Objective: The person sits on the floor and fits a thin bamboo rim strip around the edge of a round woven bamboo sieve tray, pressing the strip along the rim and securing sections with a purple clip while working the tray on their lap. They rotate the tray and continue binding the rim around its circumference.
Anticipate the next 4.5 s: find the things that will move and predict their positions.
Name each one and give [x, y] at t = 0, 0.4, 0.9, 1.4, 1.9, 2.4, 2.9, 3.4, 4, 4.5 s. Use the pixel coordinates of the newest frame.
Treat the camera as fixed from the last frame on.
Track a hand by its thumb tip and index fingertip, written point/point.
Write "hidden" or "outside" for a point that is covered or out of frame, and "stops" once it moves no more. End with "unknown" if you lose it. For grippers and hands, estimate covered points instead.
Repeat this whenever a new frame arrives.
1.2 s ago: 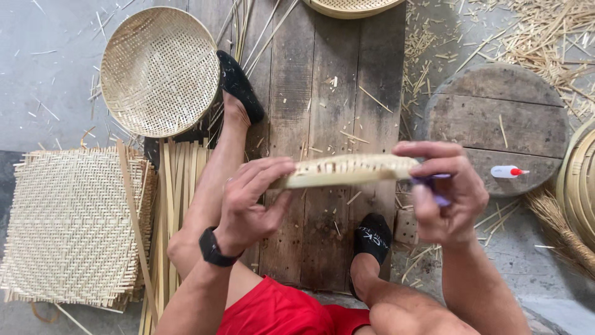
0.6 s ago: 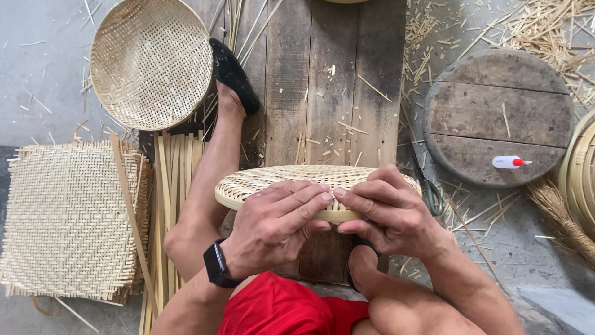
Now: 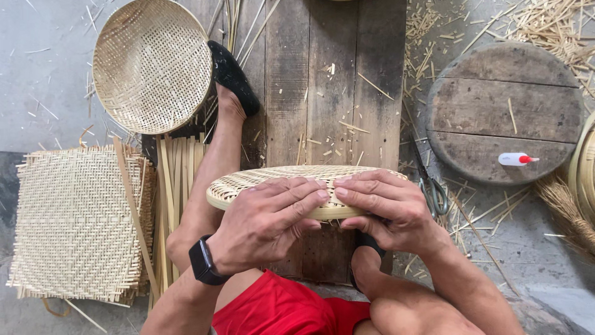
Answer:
round woven bamboo sieve tray: [309, 189] [312, 187] [332, 177] [335, 175] [322, 169] [280, 191] [284, 253] [278, 248] [285, 250] [322, 159]
purple clip: hidden [384, 211] [482, 157] [499, 144] stops
large metal scissors: [426, 179] [426, 179] [426, 179] [426, 179] [426, 179] [427, 182] [392, 164] [337, 142] [411, 124] [418, 172]
left hand: [317, 226]/[327, 191] [314, 227]/[321, 186] [279, 201]/[286, 163] [329, 194]/[342, 165] [302, 196]/[306, 153] [213, 91]/[226, 99] [259, 115]/[238, 92] [241, 101]/[200, 75] [273, 154]/[279, 148] [269, 123]/[266, 117]
right hand: [341, 227]/[339, 192] [348, 224]/[346, 183] [465, 143]/[473, 142] [375, 203]/[366, 165] [444, 163]/[428, 166] [418, 186]/[430, 187] [392, 185]/[412, 162] [354, 148]/[369, 131] [405, 158]/[427, 151] [391, 181]/[397, 173]

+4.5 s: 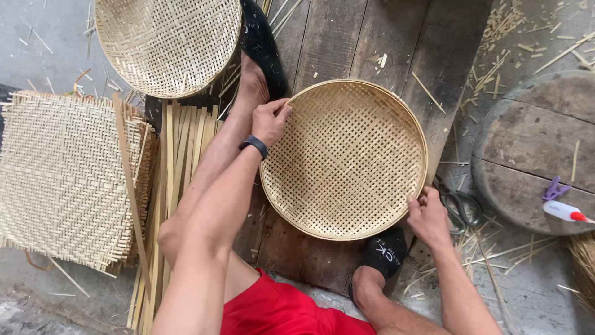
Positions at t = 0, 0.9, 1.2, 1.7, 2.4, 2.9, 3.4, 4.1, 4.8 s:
round woven bamboo sieve tray: [344, 160] [342, 165] [338, 164] [350, 156] [355, 140] [353, 142] [352, 144] [344, 136] [344, 146]
left hand: [294, 108]/[291, 100] [294, 106]/[289, 104] [274, 144]/[263, 131] [277, 178]/[278, 175] [286, 184]/[290, 184] [295, 200]/[298, 202] [331, 232]/[332, 222] [316, 225]/[327, 206] [340, 234]/[335, 227]
right hand: [413, 199]/[421, 190] [408, 196]/[418, 188] [408, 203]/[412, 197] [418, 194]/[422, 192] [411, 188]/[416, 188] [398, 202]/[402, 207] [356, 235]/[362, 226] [418, 202]/[424, 198] [389, 210]/[398, 208]

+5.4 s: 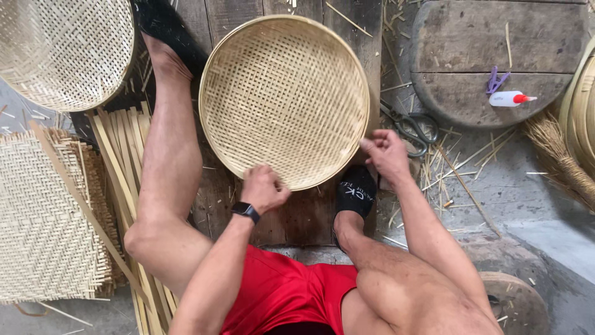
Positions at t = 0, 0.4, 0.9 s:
left hand: [288, 188]/[278, 188] [310, 194]/[318, 180] [308, 194]/[306, 188]
right hand: [361, 143]/[370, 134] [357, 138]/[361, 137] [356, 131]/[360, 124]

